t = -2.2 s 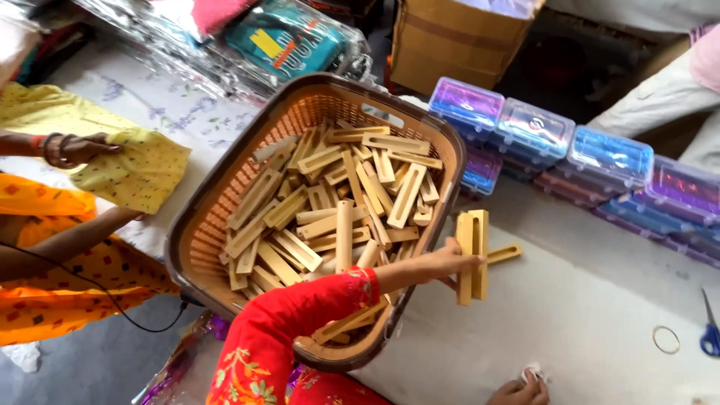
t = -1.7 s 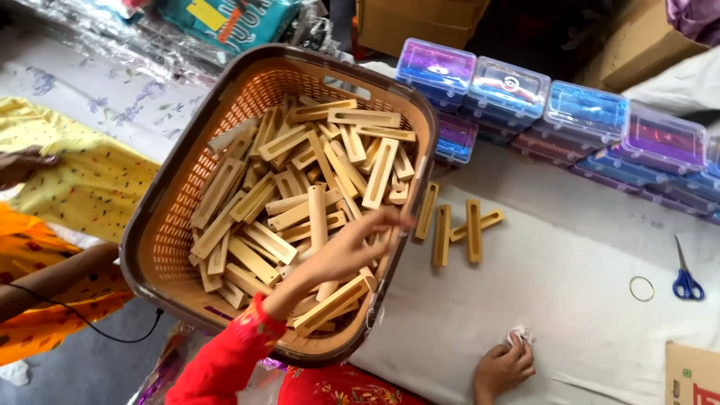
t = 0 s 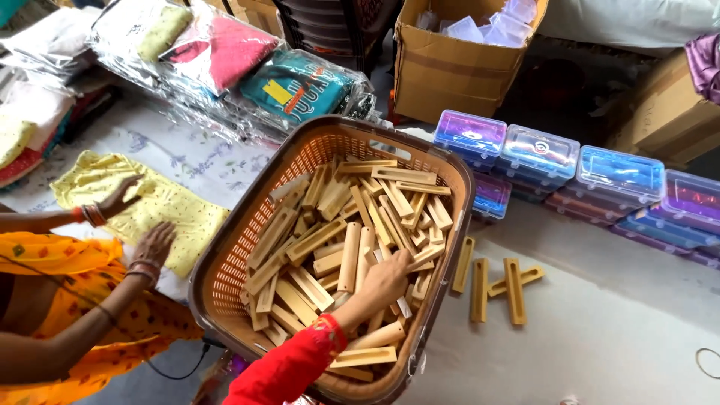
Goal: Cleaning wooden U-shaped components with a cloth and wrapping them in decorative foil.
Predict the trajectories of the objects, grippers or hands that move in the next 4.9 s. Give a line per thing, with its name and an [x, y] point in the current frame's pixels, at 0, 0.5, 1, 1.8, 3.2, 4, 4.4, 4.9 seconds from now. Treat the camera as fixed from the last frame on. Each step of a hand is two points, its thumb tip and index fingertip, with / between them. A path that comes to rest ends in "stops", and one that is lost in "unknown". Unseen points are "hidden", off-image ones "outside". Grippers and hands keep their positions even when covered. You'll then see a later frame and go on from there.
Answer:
small white cloth: hidden hidden outside [560, 399] [558, 397] [554, 398] stops
pale slotted wooden piece: hidden hidden [374, 255] [431, 313] [455, 290] stops
rounded brown wooden piece: hidden hidden hidden [415, 282] [455, 333] stops
left hand: [395, 272]/[403, 257] [399, 196]/[370, 174] [362, 278]/[356, 244] [432, 308]/[446, 292] [380, 299]/[407, 274] [322, 215]/[295, 194] [353, 273]/[321, 237] [403, 344]/[406, 293]

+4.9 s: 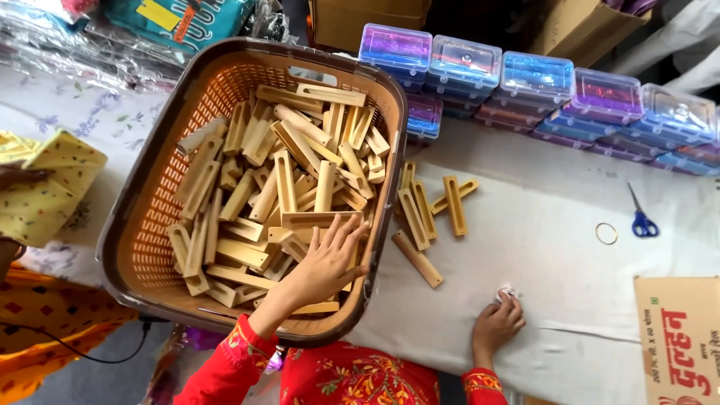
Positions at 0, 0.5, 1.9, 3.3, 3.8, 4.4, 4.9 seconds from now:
small white cloth: [506, 294] [503, 292] [488, 306] [527, 304] [536, 313] [534, 311] [532, 318]
yellow slotted wooden piece: [454, 206] [454, 206] [454, 206] [454, 206] [454, 206] [454, 206] [477, 258]
yellow slotted wooden piece: [454, 197] [454, 197] [454, 197] [454, 197] [450, 198] [443, 252] [462, 248]
rounded brown wooden piece: [417, 259] [417, 259] [363, 252] [356, 251] stops
left hand: [369, 274]/[365, 226] [345, 273]/[353, 218] [388, 271]/[385, 266] [460, 258]/[463, 234] [421, 222]/[430, 210] [439, 305]/[410, 262] [439, 275]/[434, 245]
right hand: [499, 305]/[503, 294] [494, 304]/[498, 291] [483, 308]/[485, 303] [525, 310]/[526, 302] [532, 318]/[532, 310] stops

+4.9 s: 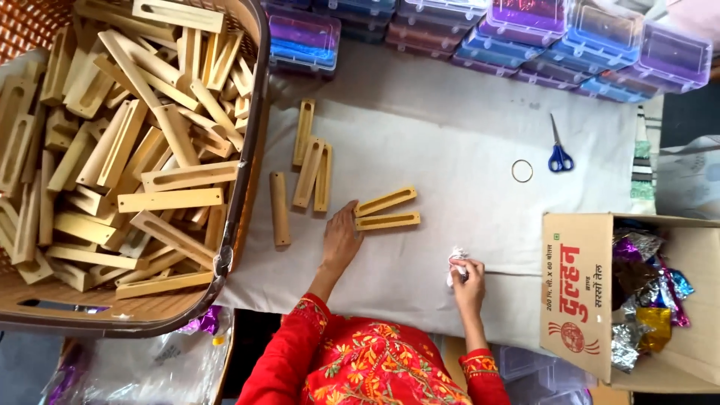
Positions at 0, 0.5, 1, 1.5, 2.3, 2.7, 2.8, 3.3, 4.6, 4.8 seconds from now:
small white cloth: [457, 264] [459, 264] [459, 262] [457, 265] [452, 263] [436, 247] [411, 237] [418, 214] [418, 207] [397, 218]
yellow slotted wooden piece: [388, 222] [393, 222] [392, 212] [390, 211] [391, 222] [400, 226] [403, 224] [399, 224] [398, 217] [403, 217]
left hand: [362, 232]/[354, 201] [379, 232]/[377, 191] [377, 230]/[372, 190] [362, 230]/[360, 216] [362, 243]/[363, 238] [371, 229]/[379, 232] [373, 226]/[380, 232] [372, 229]/[380, 228] [369, 219]/[376, 220] [373, 219]/[379, 222]
right hand: [453, 269]/[456, 261] [455, 269]/[456, 262] [454, 267]/[455, 260] [452, 269]/[454, 261] [442, 278]/[447, 255] [434, 255]/[435, 241] [411, 249]/[410, 233] [420, 234]/[408, 218] [418, 228]/[412, 203] [400, 237]/[390, 214]

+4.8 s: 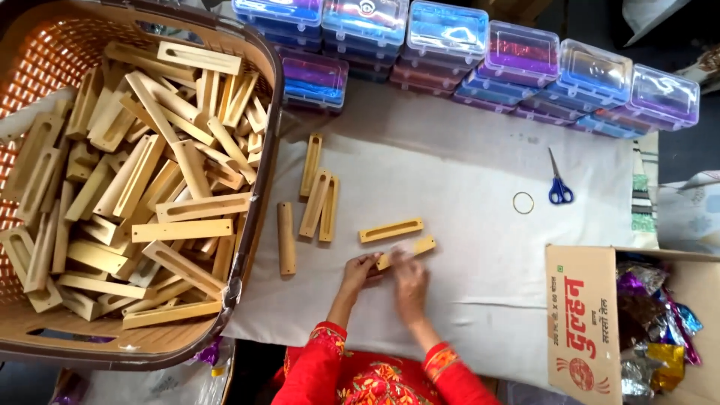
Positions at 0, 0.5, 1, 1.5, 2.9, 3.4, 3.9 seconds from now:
small white cloth: [401, 255] [410, 249] [407, 258] [390, 261] stops
left hand: [377, 256]/[382, 258] [372, 253]/[383, 259] [384, 271]/[385, 257] [377, 266]/[378, 257] [378, 272]/[376, 263] stops

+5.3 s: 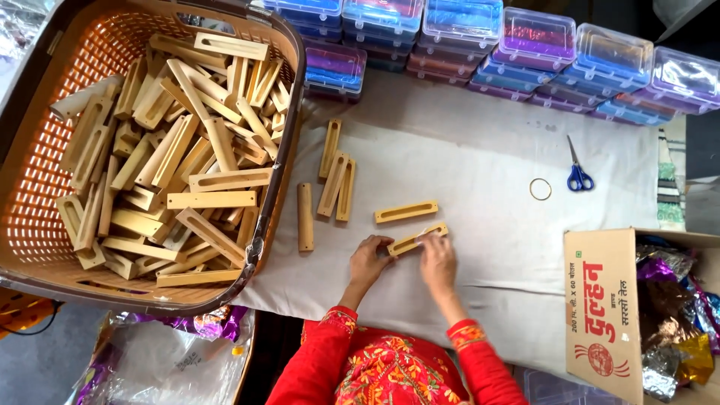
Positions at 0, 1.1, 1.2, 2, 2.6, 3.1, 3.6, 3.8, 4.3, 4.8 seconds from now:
small white cloth: [430, 236] [400, 247] [412, 244] [430, 234] [412, 248] [401, 245] [405, 246] [419, 241] [404, 248] [425, 243]
right hand: [425, 247]/[419, 237] [412, 263]/[397, 240] [421, 260]/[405, 240] [431, 255]/[423, 237] [415, 254]/[414, 242] [410, 260]/[400, 241] [414, 263]/[402, 238] [429, 261]/[412, 236] [412, 256]/[409, 243] [428, 254]/[421, 240]

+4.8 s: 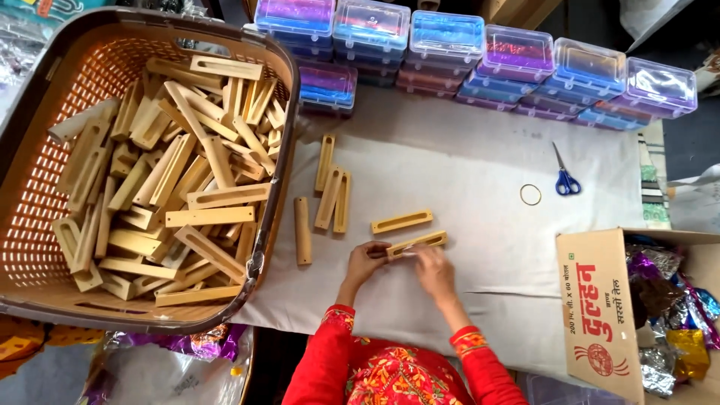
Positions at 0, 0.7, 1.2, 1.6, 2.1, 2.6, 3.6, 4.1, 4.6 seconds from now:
small white cloth: [417, 250] [436, 226] [444, 230] [475, 246] [433, 235] [438, 238] [442, 238] [465, 252] [441, 255]
left hand: [390, 259]/[389, 245] [390, 258]/[389, 245] [392, 258]/[389, 246] [381, 270]/[392, 262] [391, 268]/[384, 253] [391, 268]/[385, 255] [391, 266]/[391, 253] [395, 266]/[394, 257] [399, 275]/[392, 246]
right hand: [421, 260]/[414, 248] [442, 249]/[432, 222] [449, 245]/[445, 227] [477, 252]/[479, 237] [436, 256]/[424, 233] [440, 259]/[429, 233] [444, 261]/[431, 236] [468, 267]/[469, 244] [442, 266]/[443, 252]

